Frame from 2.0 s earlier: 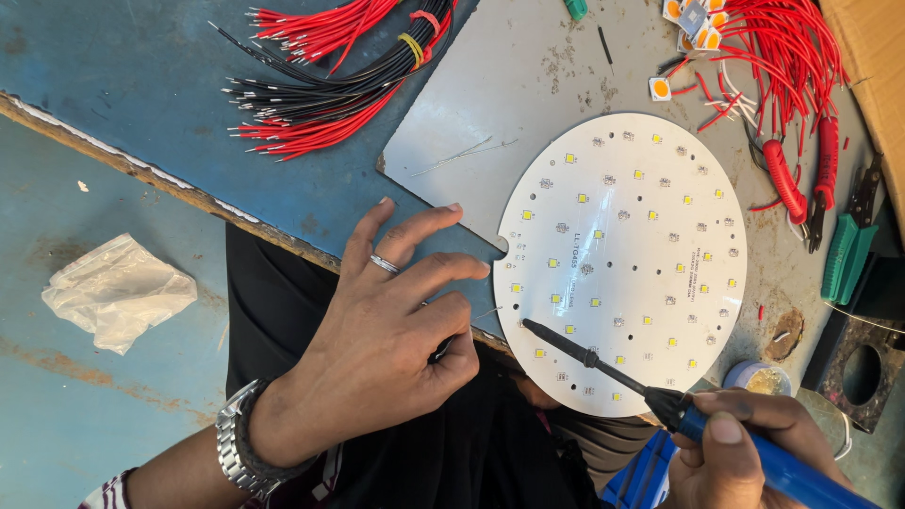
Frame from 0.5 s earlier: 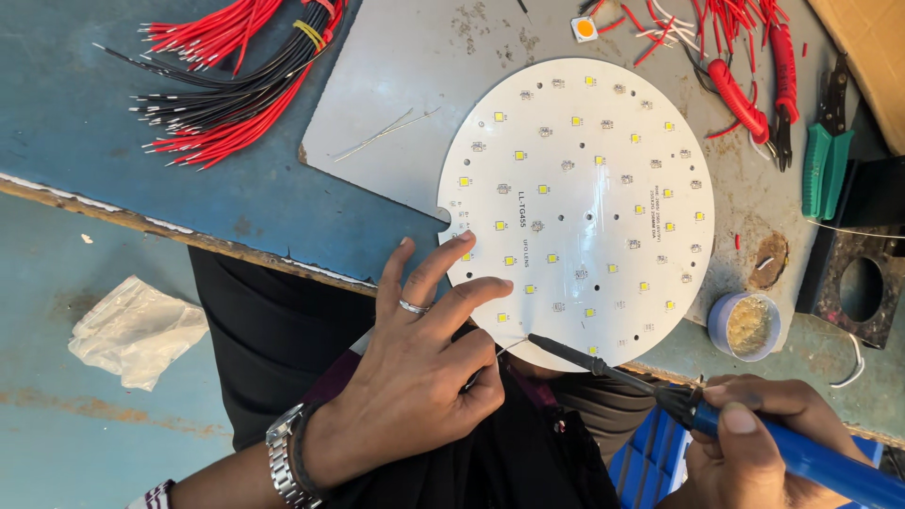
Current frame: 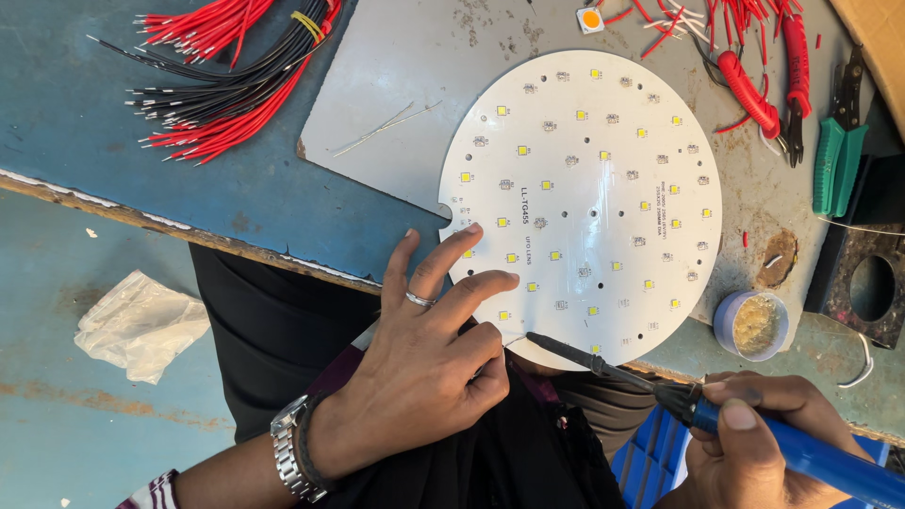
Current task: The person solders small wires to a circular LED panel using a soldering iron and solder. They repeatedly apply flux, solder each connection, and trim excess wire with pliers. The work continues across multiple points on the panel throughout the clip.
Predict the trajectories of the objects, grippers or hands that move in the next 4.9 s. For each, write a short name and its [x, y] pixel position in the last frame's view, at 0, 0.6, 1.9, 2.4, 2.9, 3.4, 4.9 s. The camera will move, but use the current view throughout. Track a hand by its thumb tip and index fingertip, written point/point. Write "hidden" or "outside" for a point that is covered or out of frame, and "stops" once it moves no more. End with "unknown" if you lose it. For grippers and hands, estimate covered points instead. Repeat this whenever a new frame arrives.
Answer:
blue-handled soldering iron: [700, 413] [707, 416] [720, 427] [711, 426] [716, 428] [711, 431] [705, 403]
short piece of solder wire: [513, 341] [520, 341] [544, 346] [542, 345] hidden hidden [554, 302]
left hand: [497, 359]/[468, 371] [500, 358]/[476, 366] [526, 366]/[499, 369] [528, 361]/[503, 366] [535, 362]/[509, 365] [533, 361]/[506, 365] [533, 316]/[518, 315]
right hand: [741, 408]/[731, 410] [747, 410]/[737, 420] [763, 424]/[752, 440] [752, 427]/[743, 437] [758, 425]/[749, 437] [750, 432]/[745, 435] [740, 406]/[727, 399]

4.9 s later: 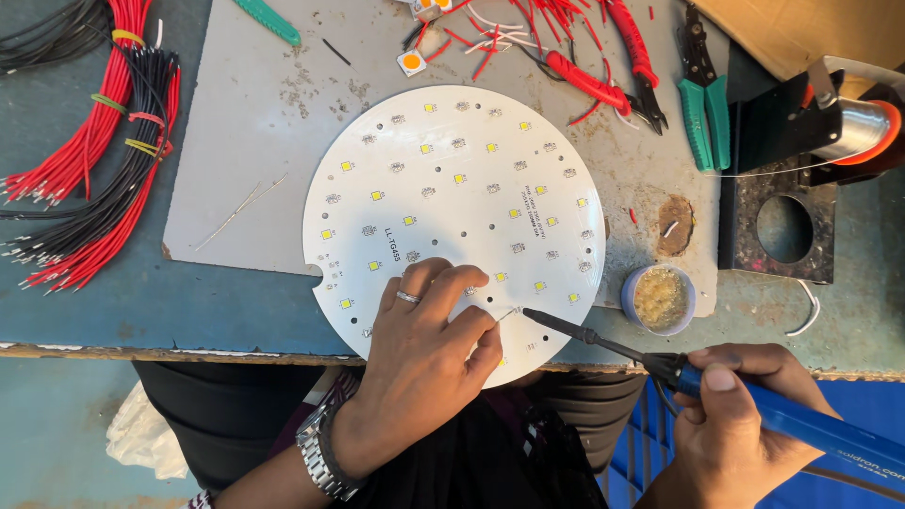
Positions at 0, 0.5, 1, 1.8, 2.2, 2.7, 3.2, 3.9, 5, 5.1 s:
blue-handled soldering iron: [689, 378] [687, 379] [698, 384] [702, 378] [691, 361] [684, 367] [691, 353] [738, 363] [683, 382] [683, 383]
short piece of solder wire: [508, 314] [513, 323] [502, 303] [499, 315] [516, 311] [499, 304] [468, 284] [538, 299] [529, 329] [528, 330]
left hand: [492, 333]/[475, 336] [502, 342]/[486, 341] [489, 319]/[480, 305] [483, 334]/[473, 330] [503, 325]/[490, 326] [485, 322]/[471, 326] [455, 302]/[443, 296] [529, 318]/[515, 309] [517, 342]/[502, 346] [519, 344]/[504, 347]
right hand: [722, 372]/[711, 368] [720, 372]/[713, 371] [733, 371]/[723, 372] [734, 369]/[723, 366] [722, 351]/[711, 351] [715, 357]/[705, 356] [724, 340]/[713, 339] [776, 356]/[758, 360] [710, 375]/[703, 372] [708, 375]/[701, 372]

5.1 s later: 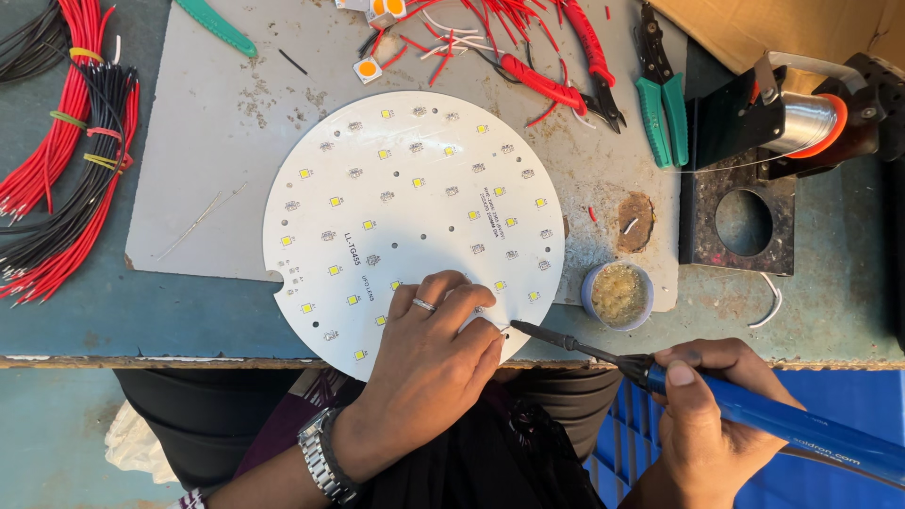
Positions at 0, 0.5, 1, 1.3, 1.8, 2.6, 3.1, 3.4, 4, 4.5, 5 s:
blue-handled soldering iron: [658, 378] [678, 384] [664, 378] [680, 385] [686, 376] [692, 378] [658, 379] [655, 377] [662, 382] [648, 378] [674, 388]
left hand: [496, 342]/[482, 346] [504, 344]/[492, 343] [507, 336]/[490, 339] [477, 328]/[462, 322] [476, 353]/[468, 349] [493, 355]/[483, 348] [492, 357]/[481, 351] [495, 357]/[481, 356] [494, 357]/[477, 350] [492, 353]/[478, 346] [431, 314]/[424, 305]
right hand: [682, 369]/[676, 366] [705, 376]/[704, 370] [693, 371]/[687, 368] [709, 377]/[706, 373] [715, 369]/[707, 364] [720, 371]/[711, 365] [684, 371]/[680, 364] [680, 368]/[677, 363] [688, 372]/[684, 368] [671, 369]/[665, 364] [701, 377]/[698, 374]

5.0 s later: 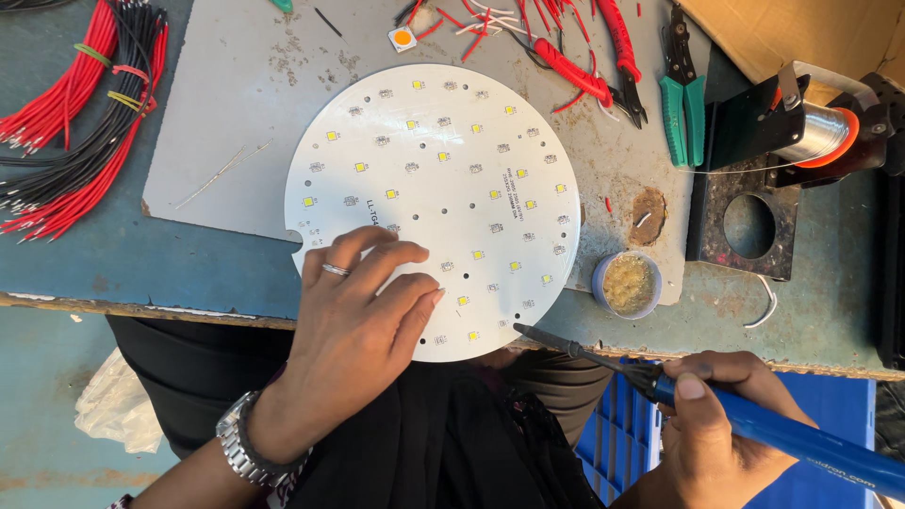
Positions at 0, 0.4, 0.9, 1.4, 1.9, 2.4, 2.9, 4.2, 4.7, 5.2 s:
blue-handled soldering iron: [665, 389] [662, 378] [656, 370] [696, 377] [664, 341] [682, 343] [769, 359] [745, 278] [735, 293] [726, 307]
short piece of solder wire: hidden hidden hidden [479, 405] [413, 377] [368, 366] hidden hidden hidden hidden
longer piece of solder wire: [209, 181] [209, 181] [209, 181] [209, 181] [209, 181] [209, 181] [209, 181] [209, 181] [202, 167] [185, 163]
left hand: [435, 299]/[428, 290] [422, 293]/[417, 288] [428, 324]/[418, 315] [470, 415]/[453, 409] [406, 385]/[394, 376] [359, 359]/[349, 361] [496, 199]/[484, 188] [215, 186]/[201, 171] [230, 195]/[221, 191] [256, 215]/[233, 209]
right hand: [692, 379]/[688, 377] [689, 368]/[684, 364] [687, 366]/[681, 358] [728, 372]/[716, 379] [695, 341]/[677, 338] [713, 345]/[697, 343] [805, 389]/[764, 369] [777, 325]/[744, 320] unknown

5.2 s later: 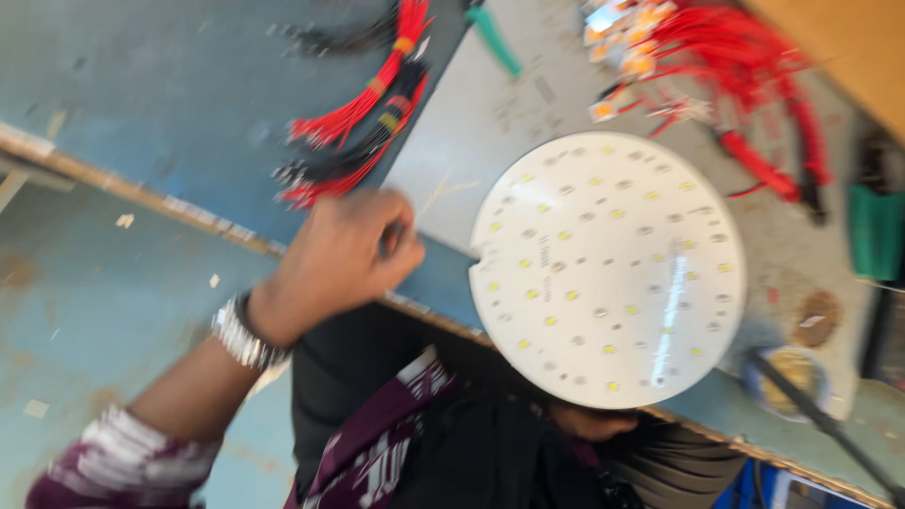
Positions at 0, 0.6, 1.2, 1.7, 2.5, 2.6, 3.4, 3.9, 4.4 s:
blue-handled soldering iron: [863, 461] outside outside outside outside outside [759, 473] [744, 463] [731, 457]
longer piece of solder wire: [436, 192] [527, 314] [535, 291] [486, 269] [513, 336] [514, 341] [523, 348] stops
left hand: [415, 238]/[399, 229] [477, 321]/[473, 312] [481, 311]/[472, 303] [450, 285]/[444, 275] [483, 352]/[478, 343] [486, 359]/[479, 353] [499, 367]/[489, 363] stops
right hand: outside/[868, 471] [894, 502]/[860, 483] outside/[857, 493] [899, 508]/[865, 490] outside outside [796, 471]/[786, 463] [773, 451]/[773, 448] [749, 442]/[760, 432]

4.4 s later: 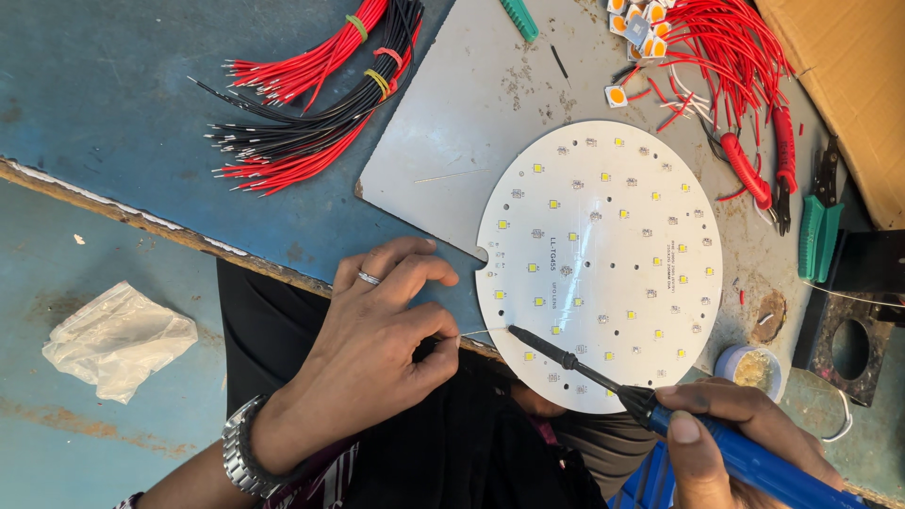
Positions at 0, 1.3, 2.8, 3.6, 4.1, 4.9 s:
blue-handled soldering iron: [659, 418] [748, 453] outside [741, 408] [745, 406] [735, 417]
longer piece of solder wire: [482, 331] [471, 329] [410, 300] [530, 332] stops
left hand: [450, 345]/[437, 346] [440, 347]/[432, 340] [377, 312]/[369, 306] [505, 361]/[504, 345] [506, 360]/[500, 346] [509, 346]/[503, 337]
right hand: [677, 407]/[682, 395] [796, 451]/[776, 440] outside [777, 405]/[762, 407] [766, 394]/[768, 391] [754, 399]/[760, 394]

